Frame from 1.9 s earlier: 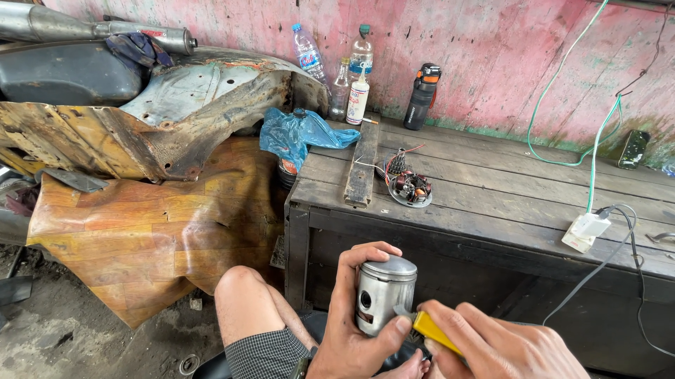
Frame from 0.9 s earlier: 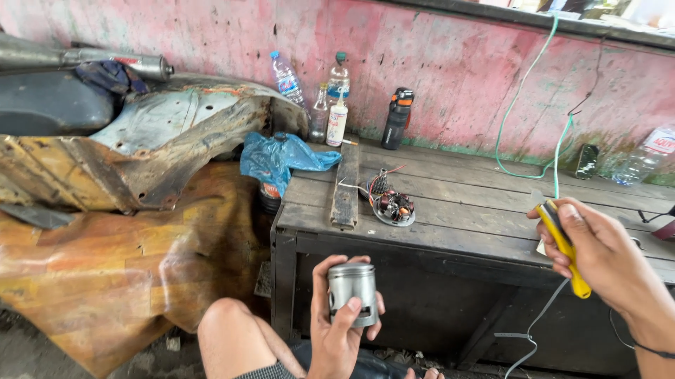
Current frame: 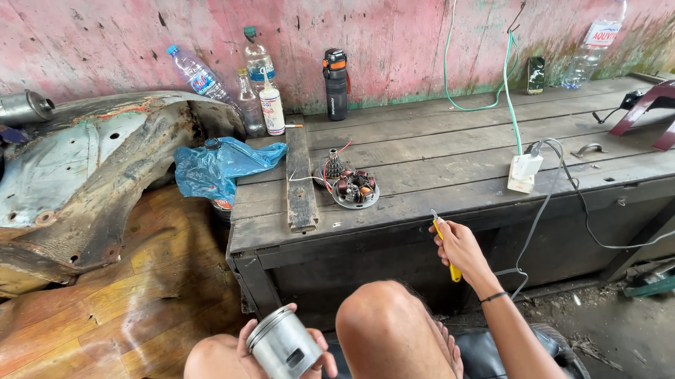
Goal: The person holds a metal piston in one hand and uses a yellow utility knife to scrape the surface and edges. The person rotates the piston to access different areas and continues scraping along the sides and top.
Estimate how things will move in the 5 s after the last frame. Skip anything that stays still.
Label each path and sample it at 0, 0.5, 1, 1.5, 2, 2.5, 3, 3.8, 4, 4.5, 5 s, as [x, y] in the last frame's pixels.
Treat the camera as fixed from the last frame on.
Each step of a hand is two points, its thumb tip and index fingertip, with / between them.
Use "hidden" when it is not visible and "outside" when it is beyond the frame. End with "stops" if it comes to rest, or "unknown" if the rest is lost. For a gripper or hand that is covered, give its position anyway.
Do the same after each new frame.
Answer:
silver metal piston: [284, 344] [354, 318] [347, 309] [361, 292] [364, 336] [358, 338] [354, 330] [358, 338] stops
yellow utility knife: [446, 247] [468, 277] [483, 335] [517, 367] [483, 351] [442, 366] [436, 368] outside outside outside outside
left hand: [257, 321]/[298, 307] [396, 337]/[332, 285] [346, 330]/[334, 269] [400, 319]/[361, 256] [392, 368]/[375, 301] [379, 369]/[363, 294] [375, 351]/[350, 301] [385, 348]/[352, 320] [384, 353]/[352, 325] stops
right hand: [439, 220]/[430, 236] [462, 249]/[450, 259] [492, 320]/[478, 316] [507, 355]/[487, 336] [445, 332]/[454, 328] [401, 344]/[398, 337] [386, 335]/[397, 336] [396, 353]/[405, 349] [393, 352]/[401, 352] [383, 356]/[393, 356] [387, 350]/[395, 352]

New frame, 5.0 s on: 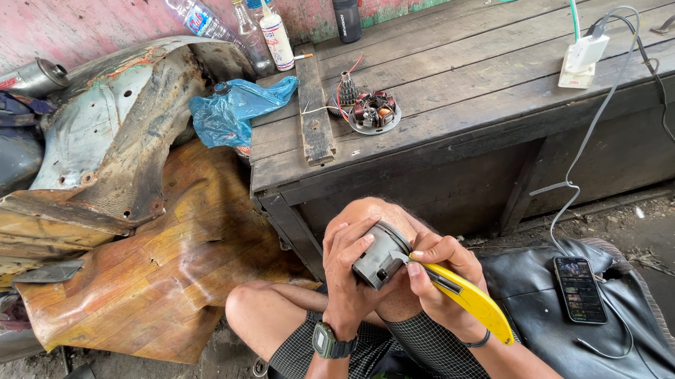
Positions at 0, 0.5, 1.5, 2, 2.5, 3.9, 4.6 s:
left hand: [406, 266]/[372, 241] [407, 266]/[374, 241] [407, 262]/[372, 238] [403, 262]/[366, 234] [398, 260]/[362, 232] [400, 256]/[362, 229] [398, 253]/[359, 228]

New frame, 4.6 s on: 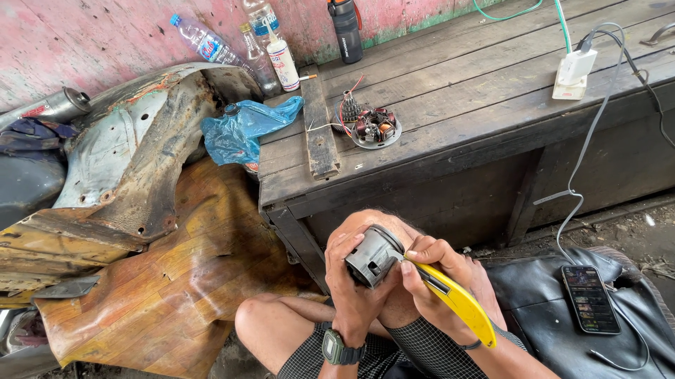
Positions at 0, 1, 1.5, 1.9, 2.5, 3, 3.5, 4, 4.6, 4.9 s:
yellow utility knife: [451, 295] [443, 300] [445, 298] [445, 298] [446, 302] [447, 300] [440, 306] [447, 296] [441, 300] [441, 297]
right hand: [403, 268]/[417, 262] [393, 272]/[406, 273] [398, 267]/[408, 269] [398, 267]/[410, 271] [395, 271]/[406, 274] [396, 269]/[409, 271] [391, 277]/[401, 279] [400, 264]/[409, 268] [390, 270]/[403, 274] [394, 264]/[406, 269]

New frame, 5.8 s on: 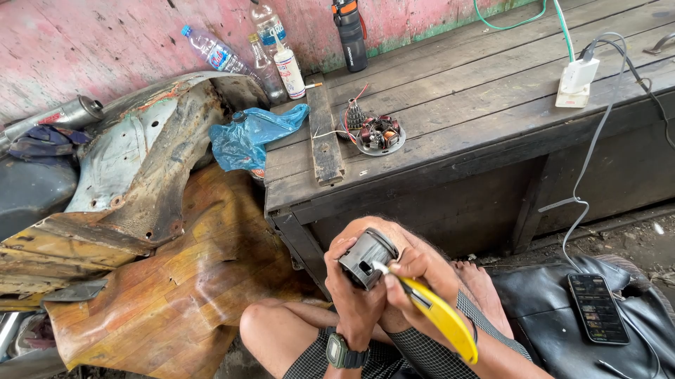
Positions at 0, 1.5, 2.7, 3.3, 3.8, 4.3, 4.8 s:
yellow utility knife: [433, 308] [445, 291] [447, 292] [454, 291] [447, 301] [446, 307] [450, 295]
right hand: [387, 275]/[399, 281] [404, 270]/[411, 263] [398, 267]/[408, 270] [405, 262]/[416, 269] [396, 273]/[406, 278] [394, 279]/[407, 285] [400, 271]/[412, 274]

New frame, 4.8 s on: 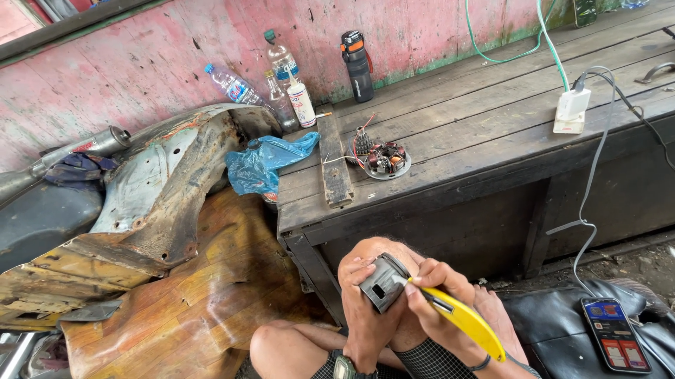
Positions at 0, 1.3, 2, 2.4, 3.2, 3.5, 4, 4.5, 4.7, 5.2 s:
yellow utility knife: [457, 311] [455, 309] [446, 319] [453, 318] stops

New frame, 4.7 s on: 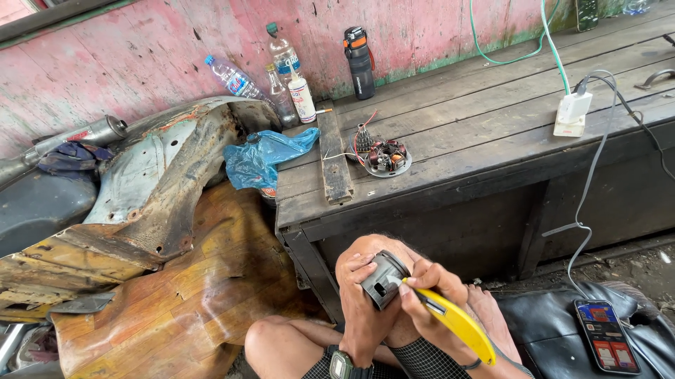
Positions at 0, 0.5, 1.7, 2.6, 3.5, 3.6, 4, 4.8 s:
right hand: [401, 287]/[416, 294] [402, 287]/[416, 294] [410, 288]/[427, 278] [412, 286]/[425, 278] [407, 282]/[422, 288] [406, 284]/[419, 291] [404, 289]/[421, 298] [409, 283]/[424, 291]

